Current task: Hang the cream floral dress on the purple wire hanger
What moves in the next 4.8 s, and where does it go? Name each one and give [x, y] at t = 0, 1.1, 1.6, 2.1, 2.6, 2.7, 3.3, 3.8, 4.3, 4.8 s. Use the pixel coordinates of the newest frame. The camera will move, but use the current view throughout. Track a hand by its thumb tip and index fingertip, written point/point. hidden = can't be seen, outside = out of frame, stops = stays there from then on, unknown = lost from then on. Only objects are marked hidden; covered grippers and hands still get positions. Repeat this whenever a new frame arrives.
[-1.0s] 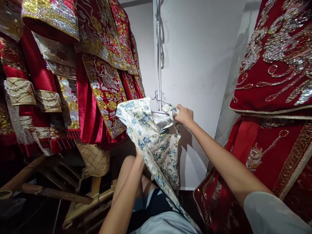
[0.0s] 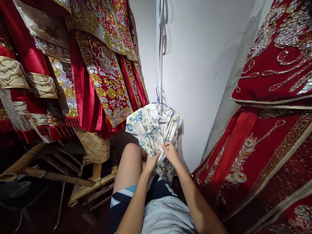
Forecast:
cream floral dress: [156, 136] [160, 137] [160, 135] [158, 139] [158, 144] [160, 146] [169, 160] [169, 153] [153, 143] [155, 138]
left hand: [161, 151]/[157, 143] [163, 151]/[161, 154] [161, 142]/[160, 141] [154, 106]/[155, 109] [130, 126]/[133, 127] [139, 133]/[140, 137] [169, 137]/[168, 128] [158, 150]/[152, 151] [138, 136]/[135, 138] [136, 125]/[133, 130]
right hand: [162, 145]/[164, 148] [160, 121]/[160, 125] [162, 110]/[161, 113] [161, 116]/[162, 120] [162, 139]/[162, 144] [165, 144]/[166, 149] [170, 133]/[161, 143] [172, 124]/[168, 122] [170, 122]/[169, 125] [170, 122]/[173, 125]

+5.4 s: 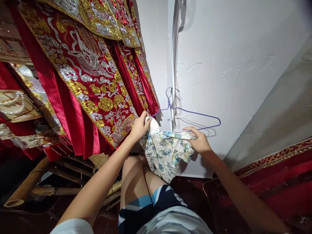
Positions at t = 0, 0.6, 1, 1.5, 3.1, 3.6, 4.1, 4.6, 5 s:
cream floral dress: [166, 153] [170, 151] [175, 147] [176, 147] [173, 151] [175, 157] [168, 153] [169, 157] [169, 161]
purple wire hanger: [179, 120] [156, 124] [150, 118] [154, 116] [180, 113] [176, 126] stops
left hand: [151, 120]/[150, 120] [140, 118]/[140, 115] [149, 123]/[149, 117] [152, 117]/[152, 111] unknown

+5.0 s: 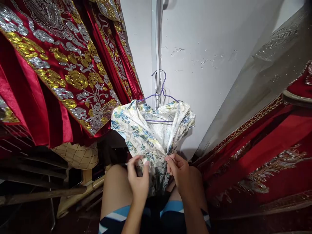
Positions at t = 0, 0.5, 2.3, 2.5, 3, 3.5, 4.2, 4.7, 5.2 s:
cream floral dress: [154, 143] [154, 137] [179, 131] [174, 138] [173, 172] [178, 157] [167, 147] [154, 144] [154, 147]
purple wire hanger: [160, 107] [160, 107] [160, 107] [160, 107] [160, 107] [160, 107] [160, 107] [160, 107] [169, 105]
left hand: [148, 160]/[140, 154] [162, 159]/[162, 164] [148, 142]/[147, 145] [153, 145]/[152, 147] [176, 158]/[178, 162] [166, 165]/[166, 169] [148, 147]/[145, 150] [123, 129]/[126, 131] [132, 109]/[138, 109]
right hand: [165, 156]/[169, 166] [163, 125]/[164, 128] [178, 148]/[180, 156] [175, 151]/[177, 158] [179, 151]/[167, 155] [178, 144]/[179, 142] [184, 117]/[179, 111] [175, 121]/[173, 121] [174, 131]/[172, 128]

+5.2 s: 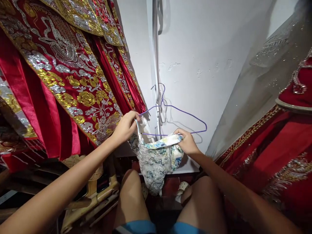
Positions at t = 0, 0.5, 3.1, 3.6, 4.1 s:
cream floral dress: [156, 159] [168, 155] hidden hidden [157, 158]
purple wire hanger: [167, 120] [165, 117] hidden hidden [156, 117]
right hand: [175, 142]/[174, 140] [196, 131]/[195, 120] unknown

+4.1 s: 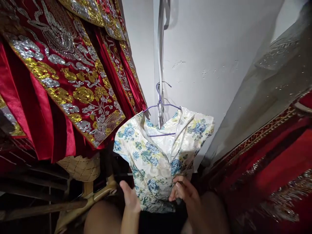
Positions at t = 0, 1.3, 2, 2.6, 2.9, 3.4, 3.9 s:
cream floral dress: [158, 159] [153, 153] [159, 147] [165, 143] [164, 142] [158, 142] [160, 141]
left hand: [143, 173]/[152, 162] [148, 174]/[145, 167] [160, 170]/[158, 164] [163, 171]/[162, 168] [163, 170]/[163, 173] [162, 168]/[163, 173] [168, 167]/[167, 172]
right hand: [176, 180]/[171, 183] [168, 169]/[168, 178] [163, 168]/[161, 176] [162, 169]/[160, 176] [164, 168]/[158, 175] [162, 152]/[161, 159] [166, 119]/[164, 126]

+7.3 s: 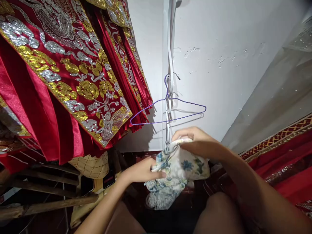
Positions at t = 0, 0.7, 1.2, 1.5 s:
cream floral dress: [175, 170] [171, 152] [168, 154] [173, 154]
purple wire hanger: [168, 110] [168, 110] [181, 112] [181, 110]
left hand: [166, 175]/[156, 178] [141, 136]/[135, 141] [148, 113]/[149, 112] [149, 114]/[150, 116]
right hand: [180, 145]/[174, 144] [196, 125]/[199, 130] [189, 134]/[191, 138] [206, 128]/[212, 106]

